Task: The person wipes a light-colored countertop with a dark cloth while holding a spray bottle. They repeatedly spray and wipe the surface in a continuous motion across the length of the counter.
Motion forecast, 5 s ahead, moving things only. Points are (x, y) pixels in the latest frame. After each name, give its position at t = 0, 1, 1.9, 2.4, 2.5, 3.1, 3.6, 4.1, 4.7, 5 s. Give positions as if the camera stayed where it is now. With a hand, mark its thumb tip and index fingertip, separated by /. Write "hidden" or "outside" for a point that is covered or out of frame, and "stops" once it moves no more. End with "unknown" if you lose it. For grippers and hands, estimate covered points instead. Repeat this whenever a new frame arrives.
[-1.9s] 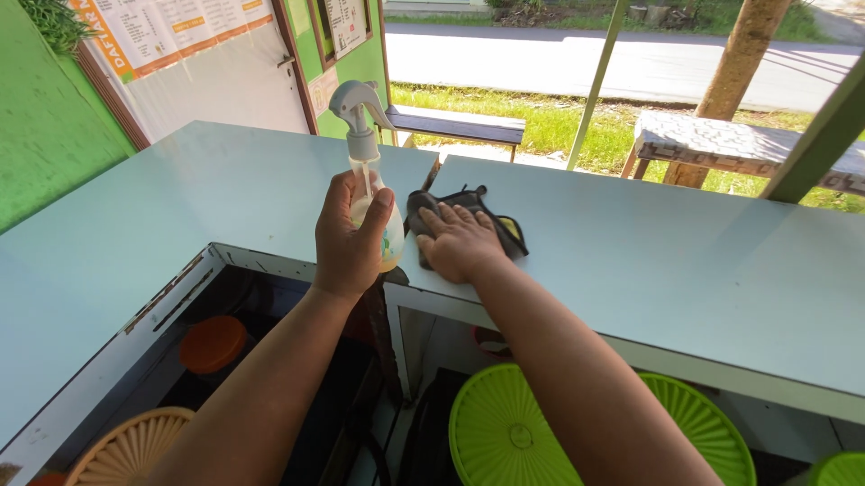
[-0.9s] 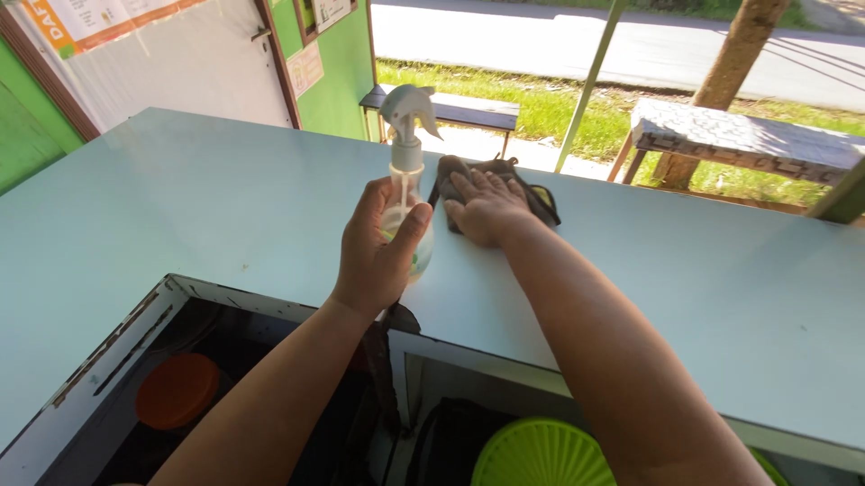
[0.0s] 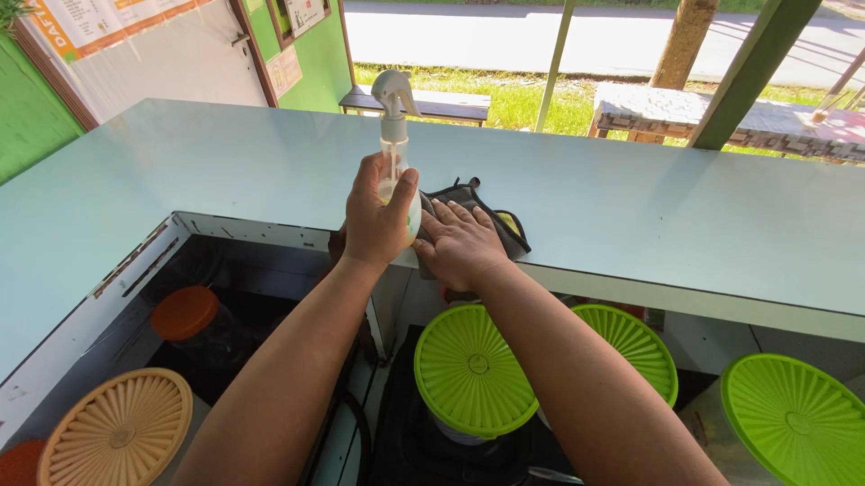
clear spray bottle with white trigger: (396, 165) (414, 106) (390, 163) (409, 159) (412, 153) (434, 114) (438, 109) (422, 142) (404, 188) (407, 180)
dark gray cleaning cloth: (472, 232) (490, 139) (493, 207) (500, 226) (499, 223) (506, 166) (510, 142) (516, 181) (514, 244) (515, 241)
left hand: (415, 173)/(398, 160) (428, 116)/(420, 112) (407, 170)/(397, 155) (426, 170)/(414, 150) (429, 164)/(416, 146) (451, 122)/(441, 120) (453, 119)/(444, 116) (436, 151)/(428, 145) (422, 199)/(412, 187) (424, 190)/(415, 178)
right hand: (413, 240)/(420, 210) (451, 134)/(455, 120) (448, 218)/(455, 187) (449, 239)/(457, 205) (451, 234)/(458, 201) (467, 170)/(469, 151) (471, 140)/(475, 125) (474, 186)/(478, 164) (465, 257)/(468, 221) (466, 249)/(470, 218)

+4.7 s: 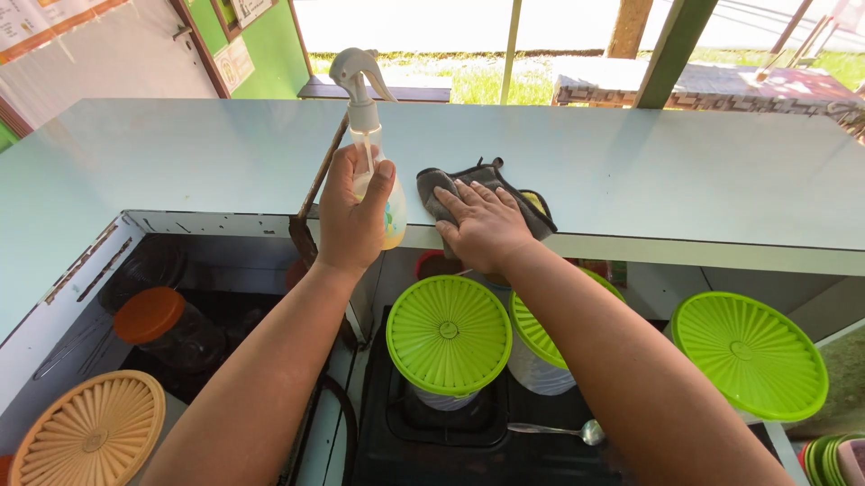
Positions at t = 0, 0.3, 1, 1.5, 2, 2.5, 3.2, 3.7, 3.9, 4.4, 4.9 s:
clear spray bottle with white trigger: (370, 155) (373, 148) (408, 110) (420, 100) (412, 128) (383, 161) (416, 144) (451, 112) (466, 97) (456, 112) (431, 140)
dark gray cleaning cloth: (485, 207) (486, 203) (502, 129) (506, 116) (510, 146) (510, 198) (519, 192) (536, 139) (539, 125) (540, 131) (541, 186)
left hand: (390, 164)/(379, 155) (391, 155)/(380, 146) (424, 118)/(415, 114) (438, 110)/(430, 112) (427, 137)/(420, 135) (396, 170)/(390, 161) (432, 152)/(423, 146) (466, 122)/(458, 123) (483, 110)/(477, 115) (474, 120)/(463, 122) (451, 143)/(436, 143)
right hand: (439, 223)/(439, 190) (439, 216)/(440, 186) (460, 132)/(463, 116) (464, 112)/(467, 98) (467, 153)/(470, 132) (462, 208)/(466, 180) (474, 200)/(477, 174) (493, 142)/(496, 124) (498, 124)/(500, 108) (496, 135)/(500, 115) (492, 196)/(498, 170)

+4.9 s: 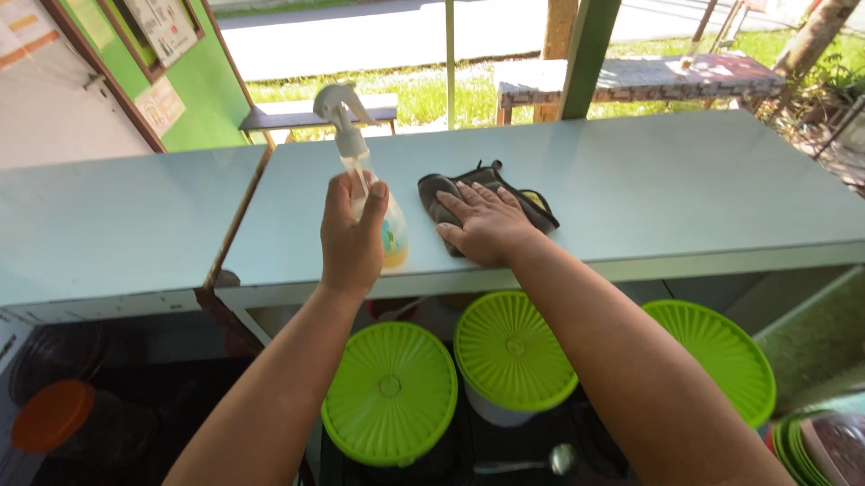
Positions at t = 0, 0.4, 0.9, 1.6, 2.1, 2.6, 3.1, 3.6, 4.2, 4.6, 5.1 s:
clear spray bottle with white trigger: (362, 180) (370, 195) (381, 181) (422, 138) (425, 147) (394, 183) (398, 196) (414, 161) (436, 140) (443, 151) (444, 202)
dark gray cleaning cloth: (487, 208) (491, 249) (494, 234) (511, 140) (511, 155) (528, 215) (535, 248) (532, 197) (525, 145) (539, 168) (559, 241)
left hand: (383, 182)/(370, 180) (387, 201)/(380, 194) (398, 191)/(388, 186) (439, 149)/(434, 153) (438, 156)/(434, 158) (409, 192)/(404, 191) (411, 206)/(408, 203) (429, 170)/(424, 171) (449, 149)/(445, 154) (456, 158)/(451, 162) (460, 212)/(446, 198)
right hand: (438, 225)/(443, 195) (441, 274)/(444, 235) (443, 252)/(447, 219) (464, 146)/(470, 128) (465, 160)/(469, 141) (479, 227)/(482, 199) (484, 256)/(487, 226) (487, 201)/(488, 178) (480, 143)/(484, 126) (495, 173)/(498, 153) (507, 251)/(512, 220)

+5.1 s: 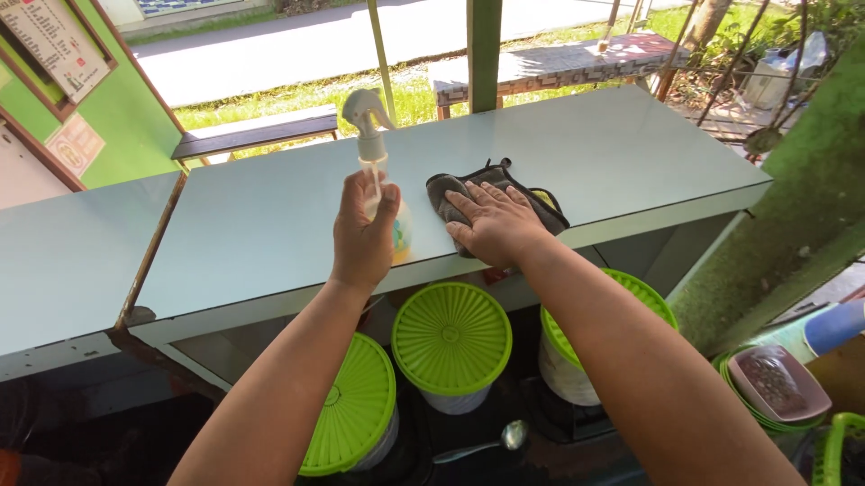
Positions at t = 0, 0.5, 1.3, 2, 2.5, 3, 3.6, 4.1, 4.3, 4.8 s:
clear spray bottle with white trigger: (378, 181) (371, 183) (400, 96) (399, 112) (440, 180) (443, 194) (438, 134) (434, 95) (426, 105) (417, 159)
dark gray cleaning cloth: (495, 207) (509, 229) (483, 140) (491, 145) (533, 210) (551, 239) (520, 168) (503, 117) (503, 126) (542, 183)
left hand: (394, 187)/(382, 178) (392, 194)/(377, 177) (418, 106)/(408, 101) (415, 121)/(405, 117) (459, 185)/(444, 172) (465, 203)/(448, 186) (453, 145)/(442, 133) (449, 109)/(442, 101) (442, 117)/(434, 110) (435, 167)/(423, 154)
right hand: (449, 222)/(451, 195) (462, 246)/(463, 211) (443, 146)/(445, 129) (450, 154)/(454, 135) (487, 226)/(490, 196) (505, 255)/(504, 221) (477, 175)/(479, 155) (460, 120)/(463, 103) (461, 130)/(463, 113) (498, 196)/(499, 170)

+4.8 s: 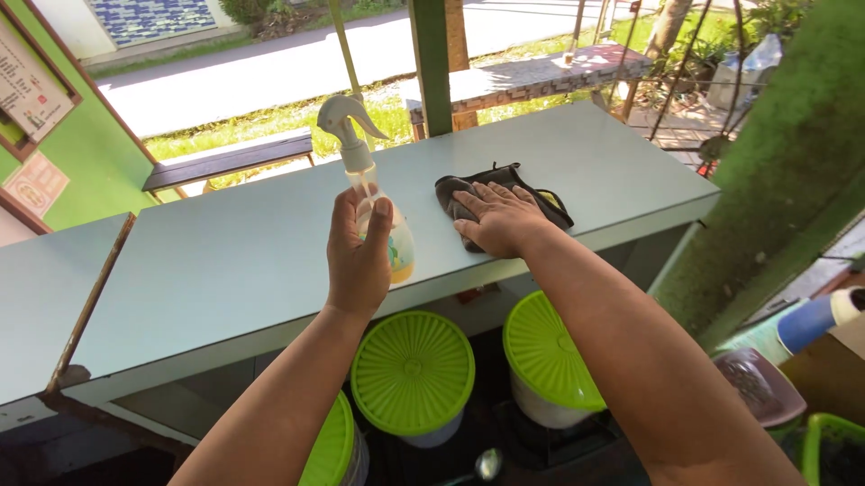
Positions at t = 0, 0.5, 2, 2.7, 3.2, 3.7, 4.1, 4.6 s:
clear spray bottle with white trigger: (368, 193) (393, 246) (426, 125) (422, 191) (411, 237) (424, 202) (434, 143) (413, 122)
dark gray cleaning cloth: (501, 205) (521, 259) (498, 135) (536, 207) (556, 262) (549, 221) (528, 158) (519, 120)
left hand: (385, 201)/(376, 187) (411, 256)/(401, 236) (441, 137)/(436, 131) (436, 204)/(427, 189) (428, 247)/(417, 228) (442, 211)/(432, 199) (447, 149)/(439, 146) (427, 128)/(420, 125)
right hand: (458, 220)/(460, 193) (476, 275)/(477, 240) (452, 139)/(460, 122) (487, 220)/(491, 191) (506, 276)/(512, 237) (499, 232)/(503, 203) (483, 167)/(489, 145) (474, 123)/(480, 109)

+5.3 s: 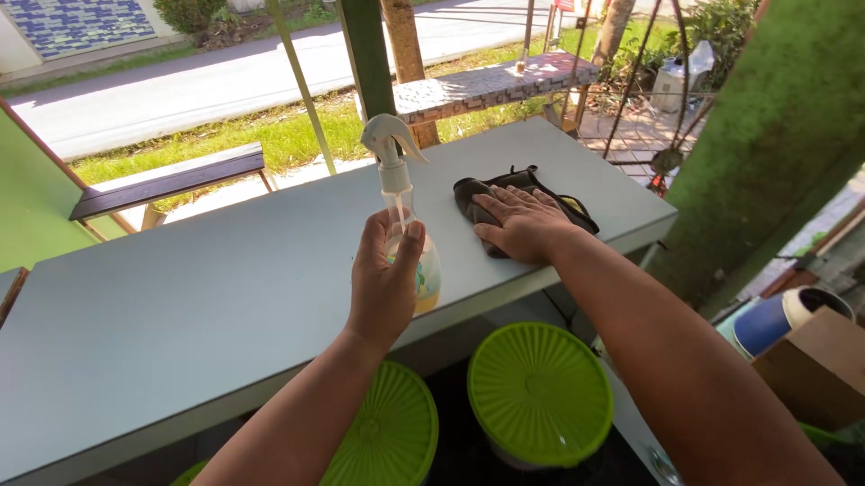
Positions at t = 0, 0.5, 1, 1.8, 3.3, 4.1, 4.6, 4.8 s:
clear spray bottle with white trigger: (403, 216) (398, 276) (398, 247) (399, 139) (392, 254) (400, 167) (401, 157) (418, 158)
dark gray cleaning cloth: (522, 211) (542, 268) (543, 241) (495, 135) (552, 261) (517, 152) (508, 125) (516, 142)
left hand: (419, 224)/(411, 216) (410, 289)/(409, 278) (410, 257)/(411, 256) (414, 145)/(416, 155) (398, 267)/(403, 263) (417, 178)/(415, 180) (416, 171)/(415, 167) (434, 164)/(426, 166)
right hand: (473, 223)/(479, 196) (503, 279)/(502, 244) (498, 250)/(498, 223) (448, 137)/(456, 122) (510, 264)/(509, 233) (471, 157)/(475, 140) (467, 130)/(472, 112) (471, 147)/(478, 131)

